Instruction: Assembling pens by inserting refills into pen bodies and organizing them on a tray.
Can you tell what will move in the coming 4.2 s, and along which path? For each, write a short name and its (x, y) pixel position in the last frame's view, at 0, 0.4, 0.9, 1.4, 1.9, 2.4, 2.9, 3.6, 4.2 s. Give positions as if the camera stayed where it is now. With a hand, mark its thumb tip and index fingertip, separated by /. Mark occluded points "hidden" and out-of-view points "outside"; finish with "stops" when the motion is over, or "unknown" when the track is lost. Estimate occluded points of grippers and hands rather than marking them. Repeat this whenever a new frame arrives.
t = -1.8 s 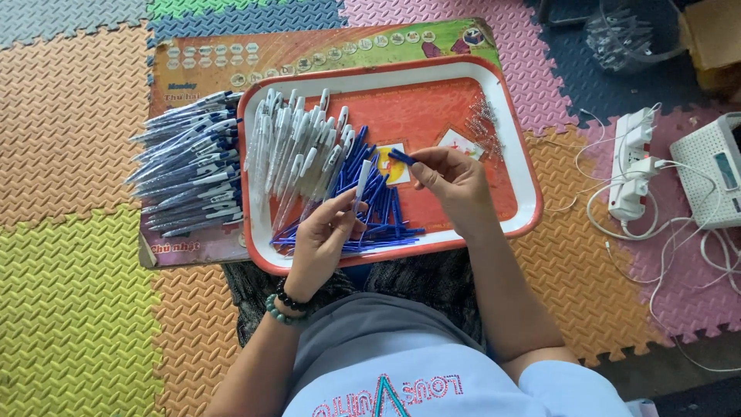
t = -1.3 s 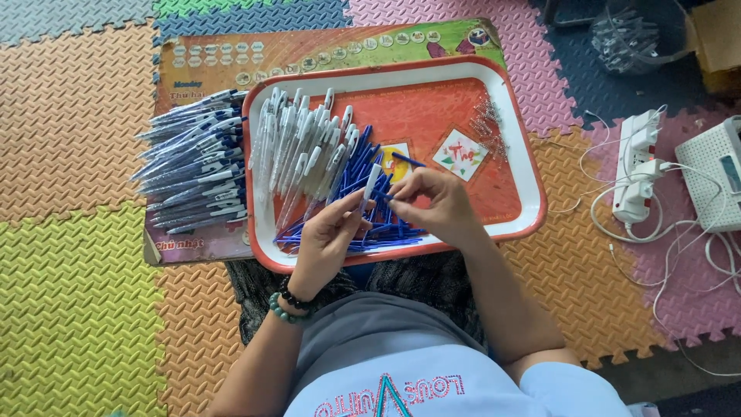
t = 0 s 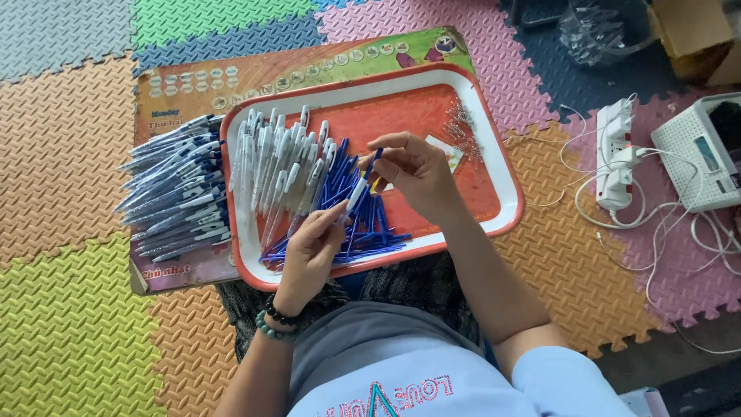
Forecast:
clear pen body with white clip: (351, 205) (352, 207) (354, 206) (355, 207) (354, 205) (354, 205) (356, 206) (346, 226) (350, 217)
short blue pen plunger: (373, 163) (367, 161) (375, 154) (374, 159) (378, 154) (377, 155) (374, 157) (354, 196) (358, 189)
right hand: (373, 162)/(369, 145) (368, 159)/(362, 141) (376, 149)/(373, 133) (371, 153)/(376, 142) (376, 145)/(380, 137) (375, 148)/(379, 139) (375, 157)/(368, 139) (354, 197)/(340, 183) (357, 187)/(349, 173)

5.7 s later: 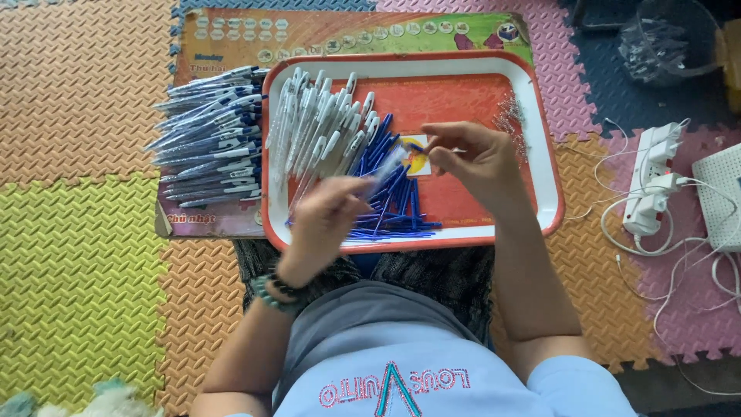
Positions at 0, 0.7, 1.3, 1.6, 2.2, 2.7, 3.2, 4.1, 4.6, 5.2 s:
clear pen body with white clip: (376, 178) (220, 117) stops
short blue pen plunger: (406, 147) (263, 103) stops
clear pen body with white clip: hidden hidden hidden (342, 165) (341, 168) (389, 193) (387, 189) (358, 171) (353, 169) (360, 170)
small metal spring: hidden hidden hidden (492, 141) (480, 126) (410, 157) (402, 164) hidden hidden hidden
left hand: (357, 196)/(367, 179) (189, 140)/(195, 122) (352, 198)/(348, 188) (343, 185)/(337, 177) (339, 181)/(339, 166) (386, 209)/(391, 192) (382, 208)/(388, 189) (358, 191)/(359, 163) (357, 190)/(352, 157) (366, 196)/(360, 164)
right hand: (428, 153)/(426, 133) (501, 125)/(505, 124) (492, 153)/(498, 144) (488, 139)/(500, 139) (476, 129)/(482, 124) (416, 159)/(422, 149) (405, 166)/(407, 156) (411, 172)/(408, 170) (391, 174)/(393, 167) (404, 174)/(407, 168)

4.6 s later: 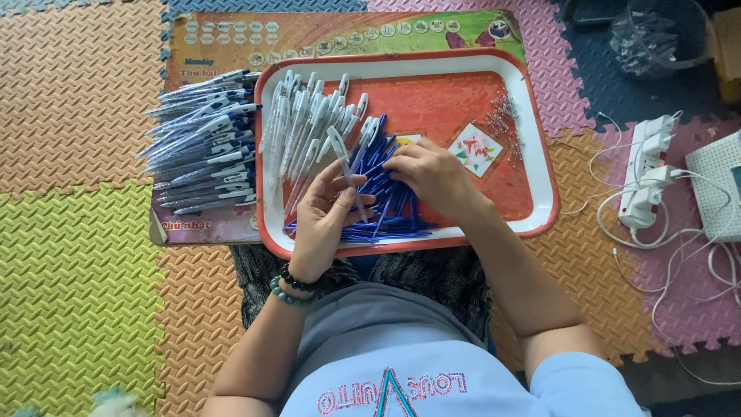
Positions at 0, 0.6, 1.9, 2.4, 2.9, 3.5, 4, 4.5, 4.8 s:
short blue pen plunger: (418, 151) (418, 151) (418, 151) (418, 151) (418, 151) (418, 151) (418, 151) (411, 139) (405, 131)
clear pen body with white clip: (347, 170) (355, 170) (375, 179) (383, 186) (386, 188) (385, 187) (375, 178) (368, 174) (365, 176)
thin blue ink refill: hidden (386, 181) (415, 146) (436, 114) (406, 150) (389, 180) hidden hidden hidden
left hand: (352, 191)/(346, 159) (361, 197)/(355, 164) (376, 205)/(377, 174) (377, 211)/(380, 177) (378, 210)/(382, 178) (376, 208)/(381, 176) (369, 203)/(373, 171) (360, 199)/(366, 170) (352, 199)/(365, 174)
right hand: (386, 174)/(388, 167) (399, 174)/(402, 167) (443, 112)/(449, 107) (477, 81)/(483, 76) (423, 121)/(431, 111) (406, 148)/(406, 142) (424, 147)/(428, 136) (419, 145)/(422, 138) (412, 135)/(418, 105)

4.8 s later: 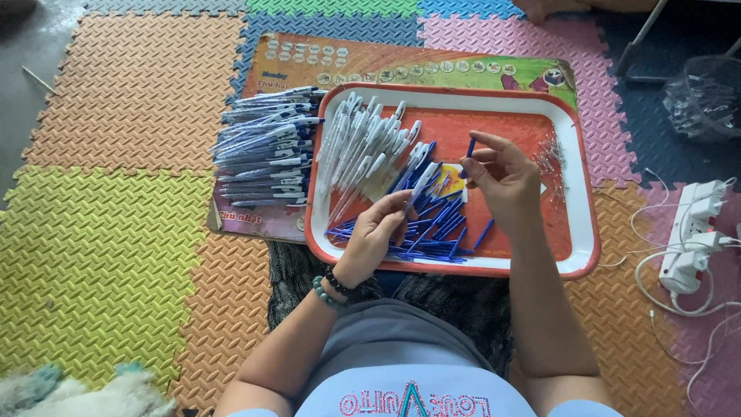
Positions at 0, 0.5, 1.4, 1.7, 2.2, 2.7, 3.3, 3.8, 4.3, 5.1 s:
short blue pen plunger: (468, 156) (464, 159) (478, 157) (471, 161) (472, 163) (474, 168) (465, 173) (465, 177) (462, 183) (459, 176)
clear pen body with white clip: (413, 195) (421, 202) (428, 205) stops
left hand: (397, 214)/(413, 193) (412, 220)/(422, 197) (417, 225)/(426, 202) stops
right hand: (464, 162)/(474, 135) (459, 176)/(473, 132) (473, 161)/(486, 133) (465, 168)/(476, 141) (470, 163)/(471, 147) (468, 169)/(470, 153) (468, 167)/(462, 160) (459, 177)/(460, 173) (457, 184)/(464, 185) (457, 179)/(453, 170)

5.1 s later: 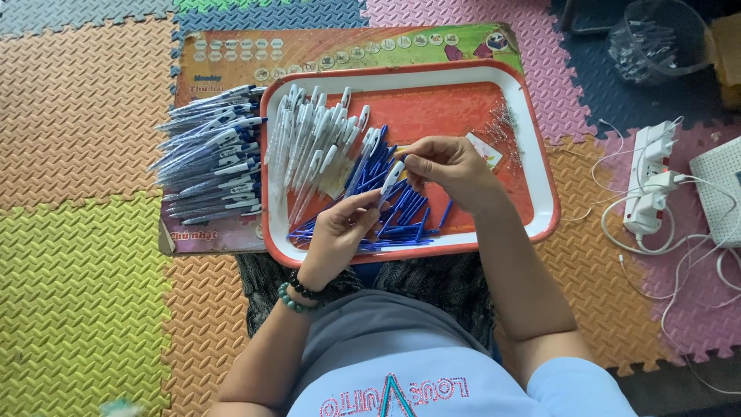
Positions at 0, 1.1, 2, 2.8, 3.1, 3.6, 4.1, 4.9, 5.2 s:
clear pen body with white clip: (386, 191) (206, 163) hidden hidden hidden hidden hidden hidden hidden
clear pen body with white clip: (361, 162) (361, 162) (359, 162) (393, 190) (390, 190) (388, 191) (334, 172) (376, 180) (387, 187)
thin blue ink refill: hidden hidden hidden hidden hidden hidden (389, 214) (406, 184) (453, 136)
small metal spring: hidden hidden (478, 154) (429, 135) (417, 147) (407, 159) hidden hidden hidden
left hand: (375, 215)/(382, 191) (203, 169)/(211, 156) (350, 192)/(347, 183) (376, 211)/(384, 198) (372, 213)/(382, 200) (371, 213)/(379, 197) (348, 200)/(346, 177) (371, 212)/(373, 192) (370, 212)/(379, 191)
right hand: (407, 161)/(402, 152) (473, 113)/(476, 111) (480, 159)/(481, 155) (433, 131)/(441, 128) (420, 145)/(426, 139) (411, 159)/(411, 151) (391, 213)/(392, 207) (401, 186)/(408, 164) (481, 122)/(495, 102)

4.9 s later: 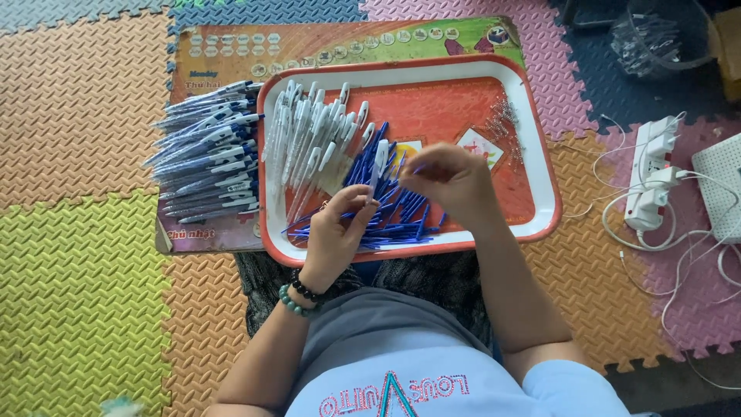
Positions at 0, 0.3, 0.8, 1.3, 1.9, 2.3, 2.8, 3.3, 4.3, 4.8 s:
clear pen body with white clip: (375, 177) (386, 185) (389, 187) (392, 188) (380, 180) (382, 178) (390, 185) stops
thin blue ink refill: (405, 181) (453, 132) (462, 129) (428, 146) (380, 182) hidden hidden hidden hidden hidden
short blue pen plunger: (443, 217) (443, 217) (443, 217) (443, 217) (443, 217) (447, 210) (437, 161) (428, 151) (443, 156) (431, 144)
right hand: (400, 183)/(407, 160) (481, 118)/(496, 97) (492, 111)/(504, 89) (439, 129)/(457, 101) (450, 170)/(453, 167) (452, 207)/(451, 203) (437, 164)/(437, 134) (427, 160)/(429, 140) (434, 161)/(440, 144) (432, 142)/(429, 120)

